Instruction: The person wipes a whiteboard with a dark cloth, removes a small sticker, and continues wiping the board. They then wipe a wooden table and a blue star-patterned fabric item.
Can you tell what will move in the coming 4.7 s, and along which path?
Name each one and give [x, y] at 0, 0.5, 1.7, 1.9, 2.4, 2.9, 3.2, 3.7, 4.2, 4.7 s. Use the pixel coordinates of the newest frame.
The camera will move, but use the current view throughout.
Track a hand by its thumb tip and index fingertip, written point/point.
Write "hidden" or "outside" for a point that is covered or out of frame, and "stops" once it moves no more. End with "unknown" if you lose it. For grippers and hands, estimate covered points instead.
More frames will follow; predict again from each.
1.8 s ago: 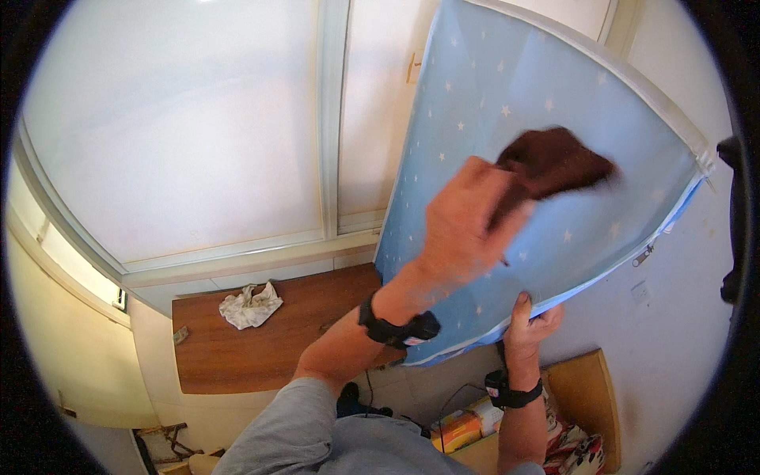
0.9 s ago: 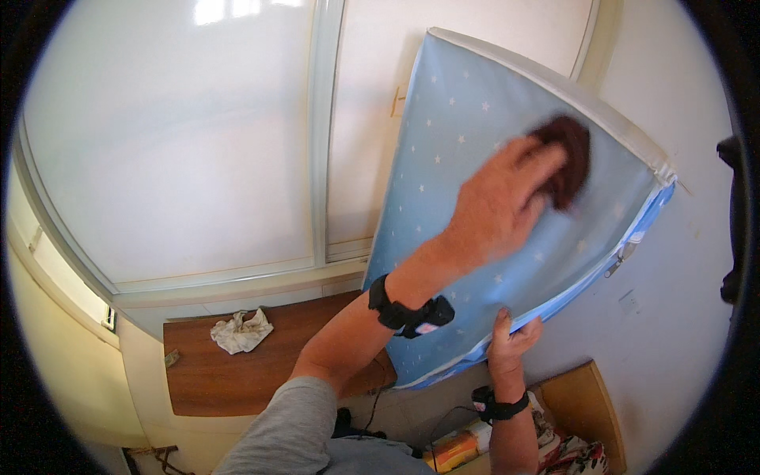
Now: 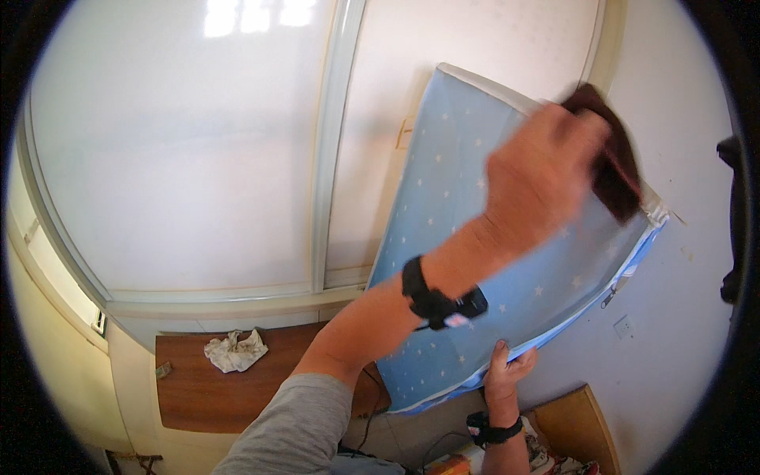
dark brown cloth: [608, 152] [488, 83] [481, 223] [422, 235] [457, 185] [490, 158] [502, 305] [408, 299] [430, 363] [400, 278]
left hand: [568, 158]/[581, 127] [474, 107]/[475, 78] [462, 240]/[463, 221] [420, 247]/[415, 230] [450, 208]/[447, 189] [484, 193]/[477, 175] [486, 303]/[494, 284] [408, 297]/[406, 284] [427, 372]/[434, 354] [400, 284]/[393, 271]
right hand: [497, 339]/[509, 333] [496, 341]/[509, 335] [503, 346]/[517, 340] [500, 345]/[513, 339] [503, 344]/[511, 340] [504, 345]/[511, 339] [505, 344]/[517, 335] [508, 348]/[519, 340] [520, 354]/[525, 348] [515, 360]/[534, 348]

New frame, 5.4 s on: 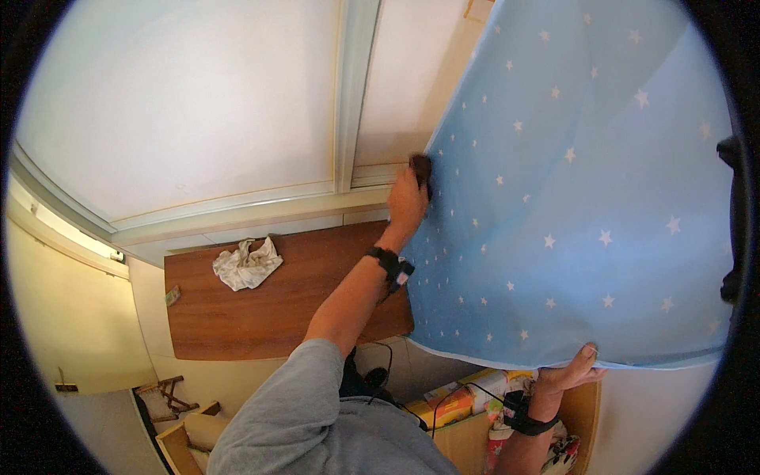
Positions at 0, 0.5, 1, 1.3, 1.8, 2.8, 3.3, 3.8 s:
dark brown cloth: [420, 172] [397, 221] [406, 311] [404, 251] [400, 280] [414, 321] [468, 381] [500, 387]
left hand: [420, 186]/[413, 178] [402, 225]/[393, 222] [410, 299]/[405, 292] [405, 254]/[398, 245] [407, 277]/[407, 269] [413, 329]/[415, 317] [469, 391]/[468, 375] [506, 386]/[516, 368]
right hand: [544, 338]/[584, 344] [545, 340]/[577, 344] [551, 342]/[590, 346] [560, 349]/[597, 349] [547, 342]/[584, 346] [552, 333]/[567, 319] [507, 377]/[524, 357] [501, 379]/[489, 362]

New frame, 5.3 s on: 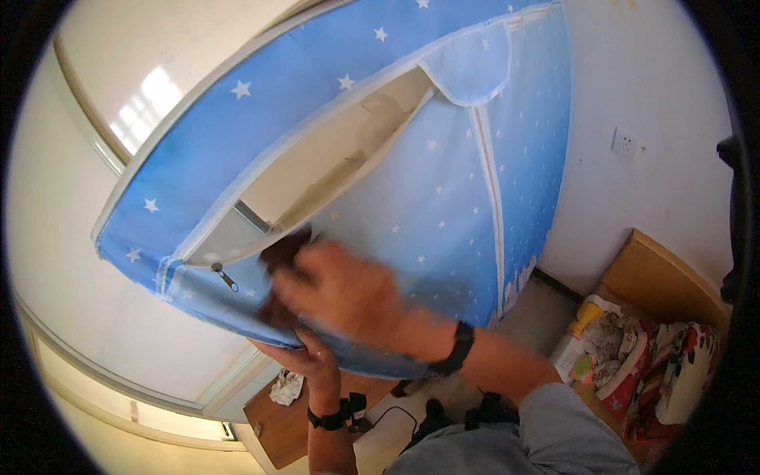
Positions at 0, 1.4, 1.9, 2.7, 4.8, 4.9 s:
dark brown cloth: [286, 268] [372, 362] [365, 352] [401, 351] [479, 256] [494, 246]
left hand: [298, 325]/[250, 319] [286, 331]/[237, 335] [284, 325]/[237, 327] [292, 324]/[235, 316] [273, 323]/[226, 316] [273, 323]/[226, 317]
right hand: [321, 277]/[300, 259] [399, 357]/[393, 345] [359, 364]/[364, 342] [400, 359]/[405, 351] [470, 264]/[477, 261] [480, 257]/[487, 255]

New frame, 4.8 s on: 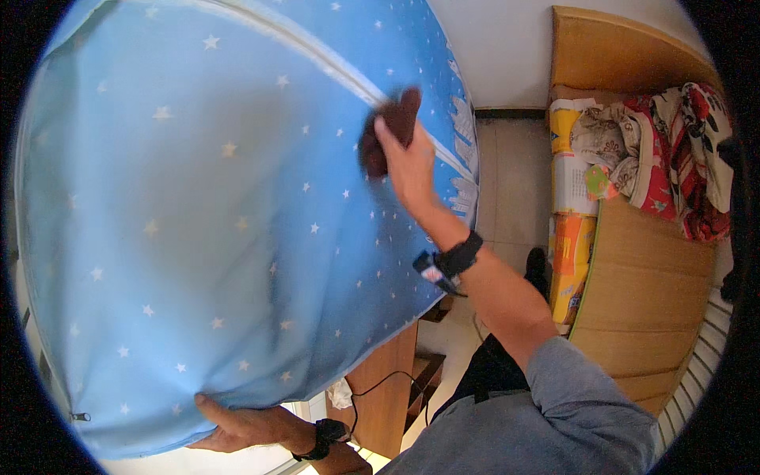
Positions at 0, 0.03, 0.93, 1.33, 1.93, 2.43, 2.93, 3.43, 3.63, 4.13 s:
dark brown cloth: [388, 132] [396, 108] [431, 116] [441, 282] [438, 168] [446, 205] [300, 116] [300, 21] [238, 17] [319, 67]
left hand: [191, 393]/[167, 410] [191, 394]/[167, 411] [186, 387]/[145, 410] [180, 399]/[153, 411] [178, 420]/[155, 433] [183, 420]/[160, 431] [179, 376]/[164, 396] [193, 374]/[174, 391] [193, 368]/[173, 386] [210, 363]/[195, 389]
right hand: [383, 148]/[391, 139] [388, 132]/[398, 124] [419, 134]/[427, 129] [432, 282]/[433, 276] [439, 186]/[443, 182] [443, 202]/[446, 202] [323, 148]/[321, 123] [284, 54]/[293, 38] [240, 42]/[247, 29] [321, 62]/[316, 11]

